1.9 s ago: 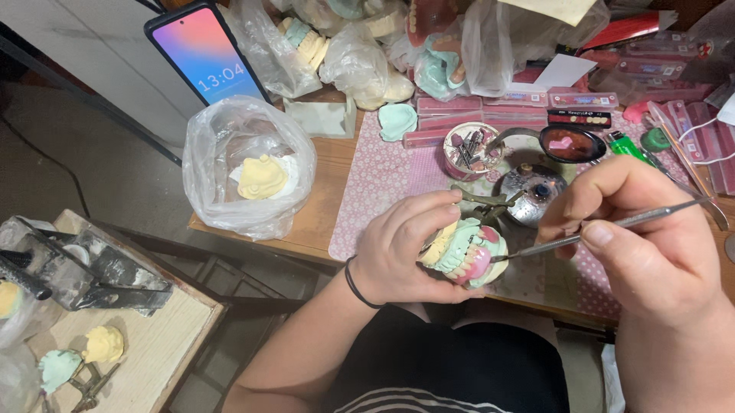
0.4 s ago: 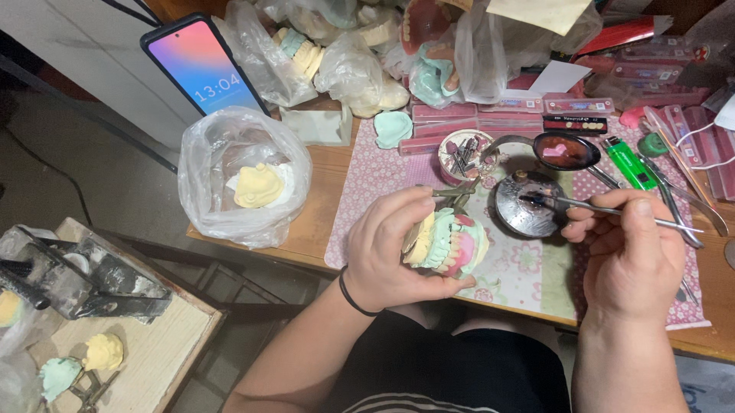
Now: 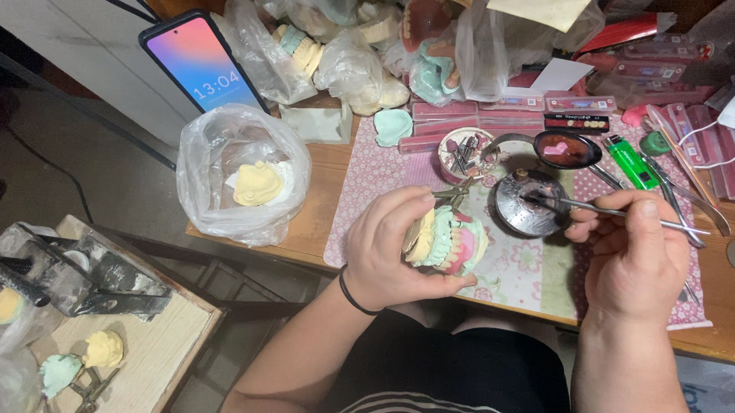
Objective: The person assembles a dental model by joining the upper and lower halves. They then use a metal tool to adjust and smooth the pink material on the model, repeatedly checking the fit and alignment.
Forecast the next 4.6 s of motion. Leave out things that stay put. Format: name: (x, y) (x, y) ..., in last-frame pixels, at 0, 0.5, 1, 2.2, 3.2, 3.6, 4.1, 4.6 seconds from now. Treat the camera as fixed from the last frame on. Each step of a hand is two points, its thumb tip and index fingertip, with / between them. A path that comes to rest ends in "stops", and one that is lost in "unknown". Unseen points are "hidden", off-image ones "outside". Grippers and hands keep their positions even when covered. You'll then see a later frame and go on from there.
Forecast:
metal wax spatula with spoon tip: (618, 213) (623, 212) (626, 213) (550, 296) (552, 274) (548, 277) (552, 274) (546, 275)
right hand: (640, 201)/(606, 205) (647, 199)/(612, 203) (649, 199)/(613, 203) (566, 310)/(538, 291) (578, 280)/(539, 268) (569, 294)/(538, 274) (582, 280)/(539, 268) (576, 281)/(534, 270)

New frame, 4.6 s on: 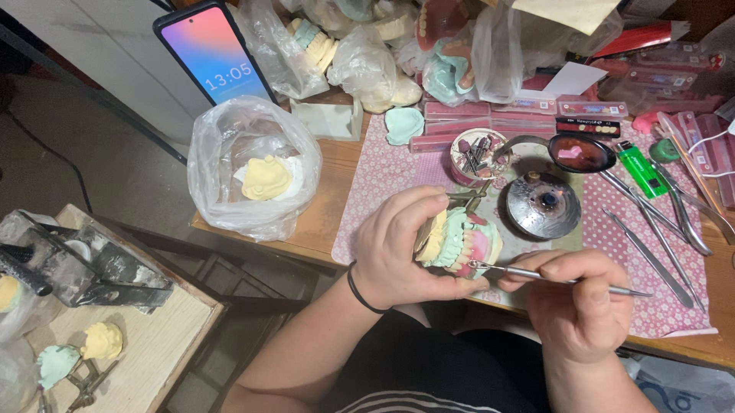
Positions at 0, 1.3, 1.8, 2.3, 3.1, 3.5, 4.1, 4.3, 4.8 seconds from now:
metal wax spatula with spoon tip: (560, 279) (556, 297) (566, 283) (567, 268) (669, 197) (649, 215) (558, 254) (556, 259) (560, 264)
right hand: (591, 286)/(548, 273) (579, 312)/(545, 292) (589, 298)/(555, 278) (594, 277)/(556, 258) (686, 185)/(644, 183) (692, 213)/(642, 205) (585, 256)/(549, 248) (582, 264)/(546, 252) (585, 275)/(554, 255)

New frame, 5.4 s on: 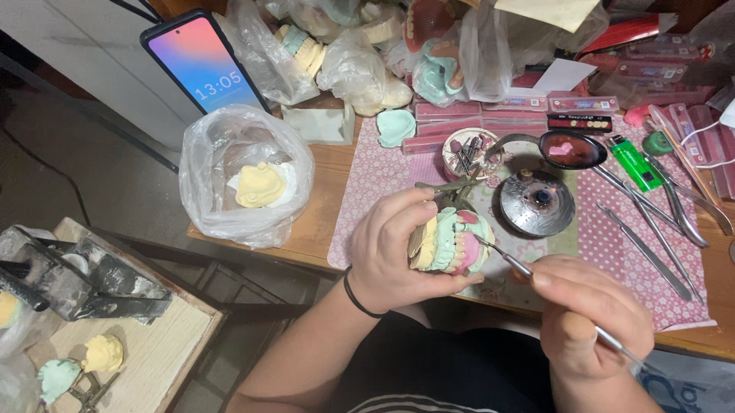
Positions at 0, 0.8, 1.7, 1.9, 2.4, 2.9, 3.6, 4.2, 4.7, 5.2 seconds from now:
dental model on hinged articulator: (451, 239) (449, 236) (448, 235) (449, 237) (450, 237) (449, 238) (447, 232) (453, 262) (464, 261) (471, 245)
metal wax spatula with spoon tip: (560, 301) (558, 331) (686, 219) (700, 221) (624, 245) stops
left hand: (483, 278)/(427, 208) (480, 276)/(425, 205) (480, 275)/(425, 202) (480, 278)/(427, 204) (478, 280)/(425, 205) (480, 278)/(424, 206) (428, 307)/(400, 231) (430, 314)/(420, 206) (454, 304)/(446, 231) (468, 281)/(446, 217)
right hand: (573, 329)/(537, 283) (562, 368)/(533, 319) (688, 208)/(673, 204) (724, 225)/(683, 217) (624, 249)/(615, 234) (513, 286)/(522, 245) (429, 292)/(488, 182) (447, 309)/(454, 216) (457, 293)/(461, 212) (652, 233)/(657, 232)

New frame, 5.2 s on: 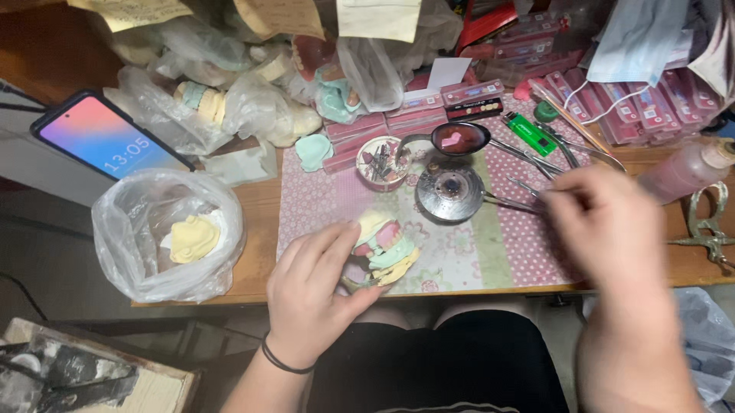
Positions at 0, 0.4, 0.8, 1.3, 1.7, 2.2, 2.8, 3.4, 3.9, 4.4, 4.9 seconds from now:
long thin metal carving tool: (544, 170) (577, 194) (540, 226) (500, 249) (497, 256) (494, 254) (502, 246) (495, 259) (499, 249) (498, 243) (496, 256)
right hand: (551, 194)/(555, 191) (587, 211)/(583, 186) (509, 237)/(518, 229) (440, 243)/(466, 240) (439, 247)/(461, 247) (438, 249)/(458, 249) (442, 244)/(464, 243) (435, 248)/(452, 249) (439, 243)/(459, 244) (438, 243)/(458, 240) (433, 246)/(453, 247)

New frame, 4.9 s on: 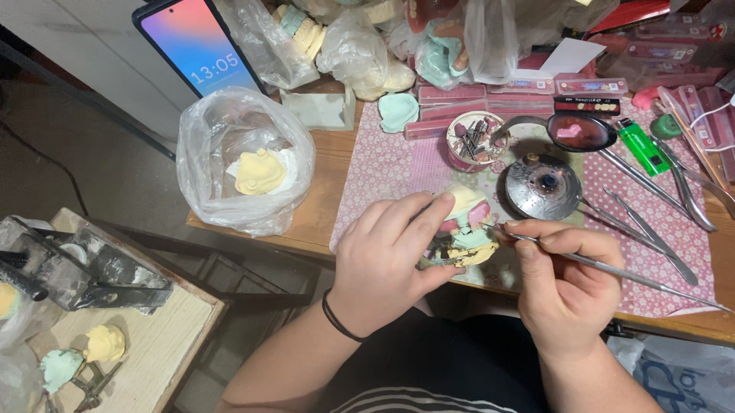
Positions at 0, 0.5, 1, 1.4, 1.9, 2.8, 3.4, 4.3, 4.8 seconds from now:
long thin metal carving tool: (609, 268) (610, 266) (613, 268) (605, 276) (608, 271) (606, 280) (599, 286) (595, 294) (605, 284)
right hand: (527, 241)/(554, 246) (528, 242)/(554, 246) (530, 245)/(557, 248) (526, 245)/(548, 251) (529, 243)/(552, 249) (522, 250)/(548, 254) (517, 251)/(539, 258) (518, 258)/(535, 262) (521, 253)/(542, 257)

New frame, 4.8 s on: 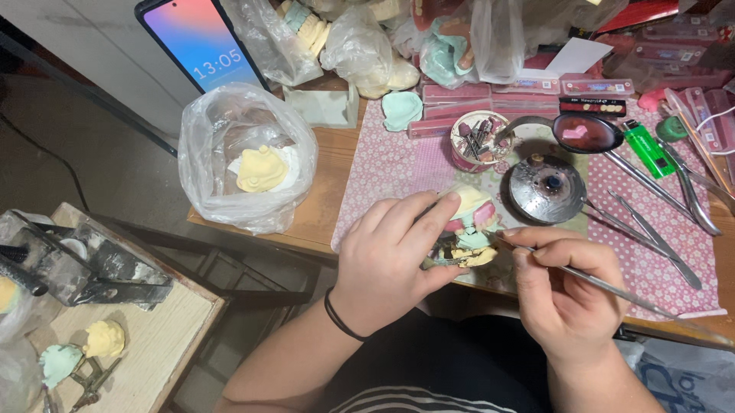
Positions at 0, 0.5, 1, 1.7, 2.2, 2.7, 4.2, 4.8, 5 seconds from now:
dental model on hinged articulator: (470, 226) (471, 226) (471, 226) (470, 227) (470, 229) (471, 229) (445, 233) stops
long thin metal carving tool: (611, 288) (611, 272) (613, 270) (673, 229) outside outside (651, 207) stops
left hand: (476, 267)/(453, 201) (468, 270)/(453, 202) (472, 268)/(454, 201) (476, 271)/(450, 202) (465, 266)/(451, 205) (468, 267)/(451, 203) (429, 252)/(430, 188) (423, 251)/(431, 184) (430, 256)/(432, 186)
right hand: (525, 255)/(547, 260) (538, 244)/(563, 250) (536, 243)/(561, 246) (624, 208)/(665, 224) (687, 124)/(707, 113) outside (455, 269)/(475, 197) (448, 262)/(479, 192) (446, 265)/(473, 192)

